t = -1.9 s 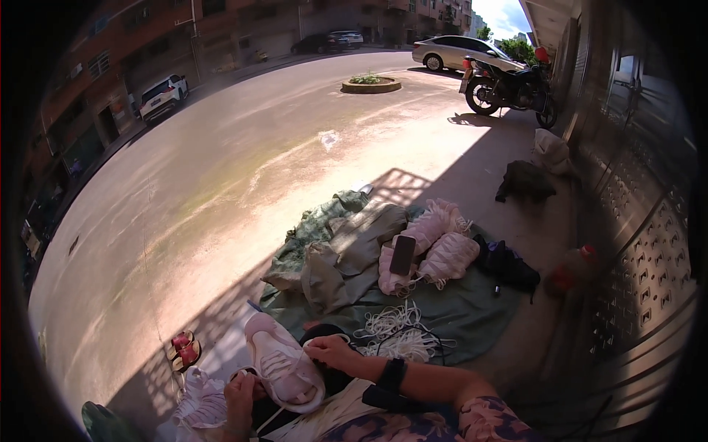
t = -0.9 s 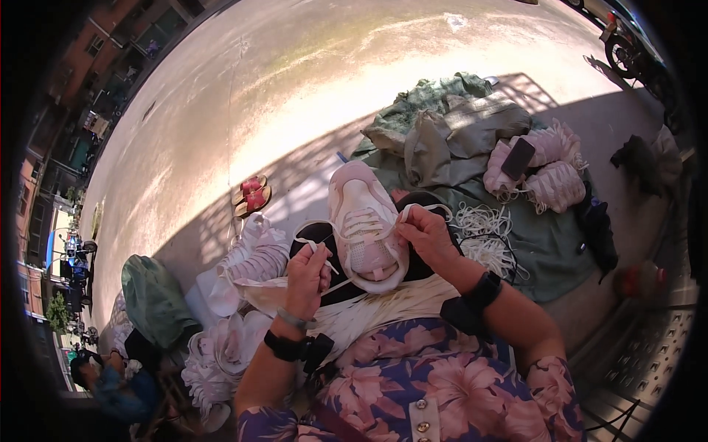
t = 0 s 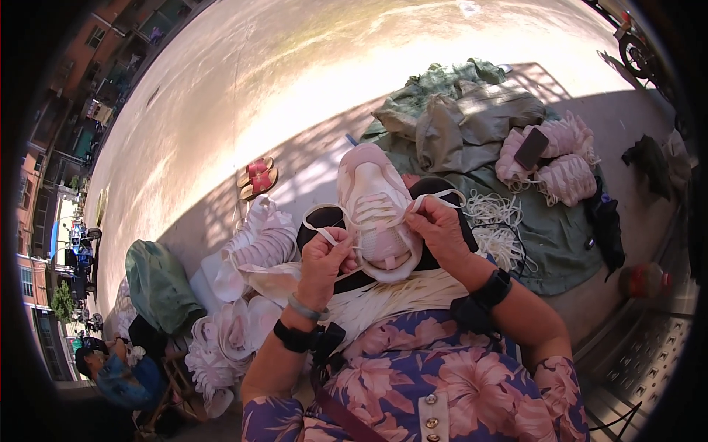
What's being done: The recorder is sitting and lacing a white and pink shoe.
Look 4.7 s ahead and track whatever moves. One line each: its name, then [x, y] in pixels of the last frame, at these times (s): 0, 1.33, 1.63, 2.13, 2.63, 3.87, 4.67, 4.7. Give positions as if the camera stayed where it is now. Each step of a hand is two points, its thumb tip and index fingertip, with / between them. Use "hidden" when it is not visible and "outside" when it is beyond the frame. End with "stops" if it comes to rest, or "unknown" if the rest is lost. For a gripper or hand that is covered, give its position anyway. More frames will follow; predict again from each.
white and pink shoe upper: [377, 212] [374, 214] [381, 213] [381, 190] [375, 195] [375, 216] [374, 202] [373, 202]
white shoelace: [378, 217] [376, 212] [379, 215] [410, 198] [410, 202] [378, 222] [399, 216] [399, 216]
left hand: [349, 239]/[349, 238] [352, 222]/[349, 215] [359, 231]/[347, 232] [356, 252]/[350, 233] [347, 244]/[349, 233] [327, 222]/[340, 222] [387, 239]/[384, 232] [387, 239]/[385, 231]
right hand: [407, 216]/[408, 217] [402, 231]/[400, 227] [387, 242]/[388, 241] [362, 241]/[364, 239] [352, 243]/[353, 240] [436, 250]/[432, 234] [419, 244]/[421, 230] [414, 243]/[415, 226]

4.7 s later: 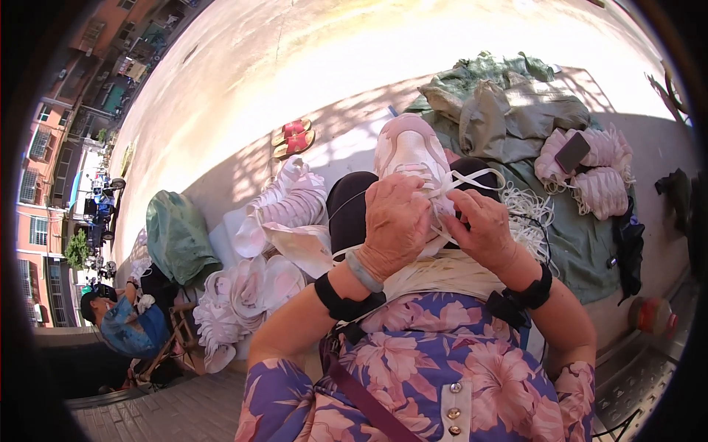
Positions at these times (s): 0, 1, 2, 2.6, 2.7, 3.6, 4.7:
white and pink shoe upper: [416, 171] [408, 166] [413, 187] stops
white shoelace: [440, 190] [432, 185] [413, 200] [416, 200] [413, 200] [417, 203] [418, 203]
left hand: [426, 211]/[425, 202] [424, 204]/[422, 198] [304, 266]/[299, 259] [381, 238]/[376, 232] [377, 239]/[372, 234] [350, 242]/[350, 250] [385, 247]/[384, 268]
right hand: [451, 221]/[456, 203] [438, 213]/[438, 192] [447, 209]/[452, 194] [464, 183]/[461, 196] [465, 180]/[459, 190] [493, 227]/[494, 225] [509, 233]/[509, 248]

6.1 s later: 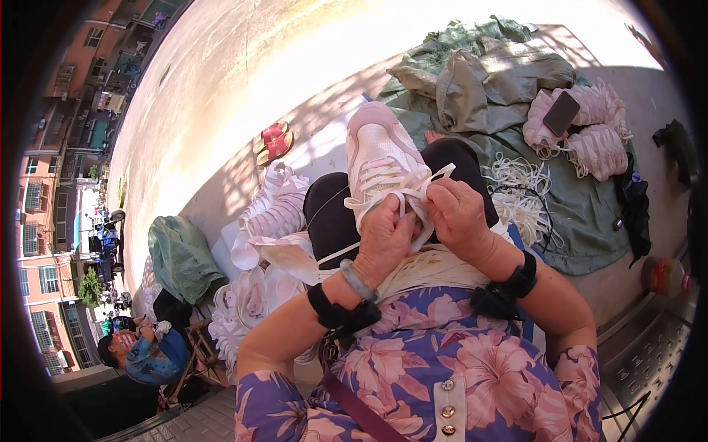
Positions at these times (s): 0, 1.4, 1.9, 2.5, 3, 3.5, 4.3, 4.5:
white and pink shoe upper: [385, 175] [386, 180] [390, 186] [380, 190] [387, 185] stops
white shoelace: [396, 188] [398, 188] [395, 197] [384, 205] [391, 201] [393, 188] stops
left hand: [409, 213]/[412, 212] [416, 205]/[420, 211] [344, 270]/[347, 278] [280, 232]/[279, 235] [350, 240]/[356, 249] [374, 199]/[378, 191] [382, 200]/[374, 197] [369, 192]/[364, 193]
right hand: [430, 202]/[431, 195] [428, 196]/[431, 197] [446, 183]/[443, 184] [459, 189]/[467, 185] [408, 233]/[396, 210] [407, 224]/[398, 207] [398, 214]/[392, 210] [392, 212]/[390, 215]

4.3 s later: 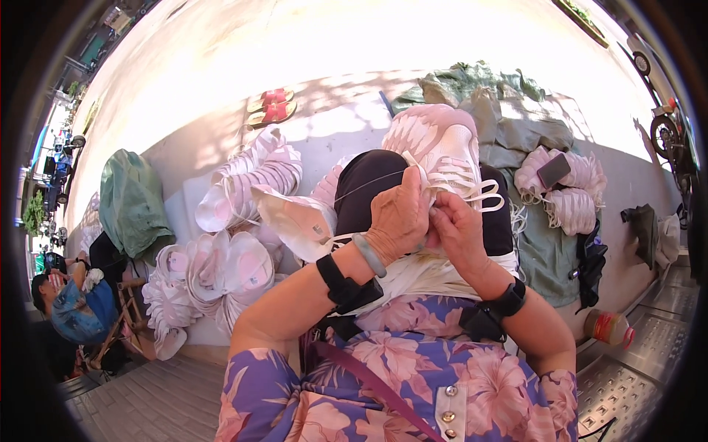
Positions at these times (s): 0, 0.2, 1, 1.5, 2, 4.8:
white and pink shoe upper: [451, 177] [447, 174] [440, 184] [440, 183] stops
white and pink shoe upper: [295, 222] [295, 222] [295, 222] [295, 222] [288, 225] [370, 152]
white shoelace: [456, 186] [452, 183] [444, 194] [445, 196] [438, 191] [438, 191]
left hand: [427, 192]/[420, 187] [415, 181]/[409, 180] [399, 196]/[401, 191] [280, 206]/[282, 204] [269, 227]/[259, 231] [329, 190]/[343, 197]
right hand: [432, 211]/[427, 206] [426, 207]/[422, 210] [487, 243]/[488, 248] [482, 199]/[477, 209] [471, 253]/[470, 265] unknown

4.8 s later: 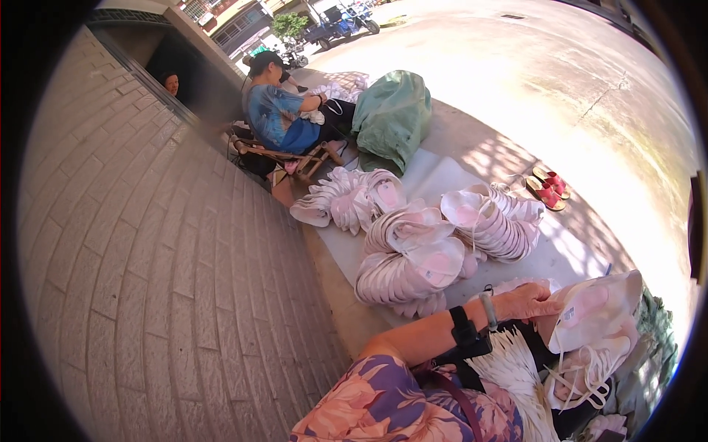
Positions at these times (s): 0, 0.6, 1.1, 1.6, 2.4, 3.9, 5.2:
white and pink shoe upper: [592, 312] [590, 308] [592, 304] [582, 298] [575, 314] [595, 350] [587, 359]
bundle of white shoelaces: [515, 376] [515, 376] [515, 376] [515, 376] [515, 376] [515, 376] [508, 395]
left hand: [560, 306]/[551, 314] [558, 303]/[551, 316] [559, 298]/[550, 314] [536, 290]/[536, 306] [522, 353]/[533, 341] [569, 351]/[581, 334] [534, 364]/[547, 356]

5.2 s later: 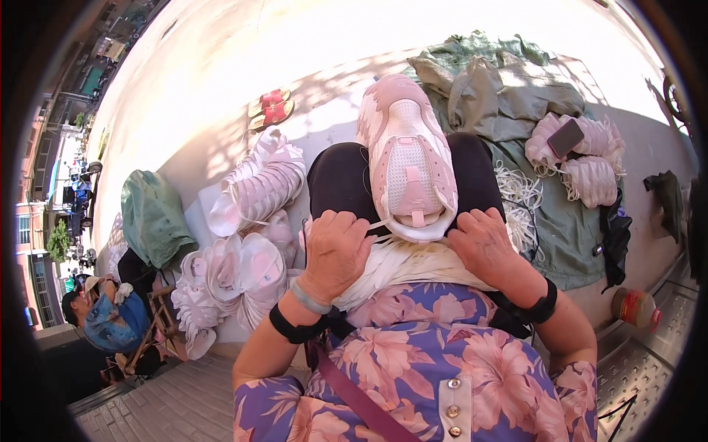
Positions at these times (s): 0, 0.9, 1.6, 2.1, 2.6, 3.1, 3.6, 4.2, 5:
white shoelace: hidden hidden [461, 208] [443, 171] [415, 151] [412, 141] stops
left hand: [365, 238]/[363, 220] [349, 297]/[351, 275] [419, 232]/[419, 238] [419, 193]/[419, 190] [409, 165]/[406, 150] [402, 149]/[395, 137] [398, 147]/[393, 138] stops
right hand: [456, 245]/[460, 246] [470, 258]/[471, 253] [522, 172]/[522, 180] [466, 151]/[464, 136] [432, 156]/[429, 153] [433, 146]/[430, 144] [432, 144]/[432, 143] stops

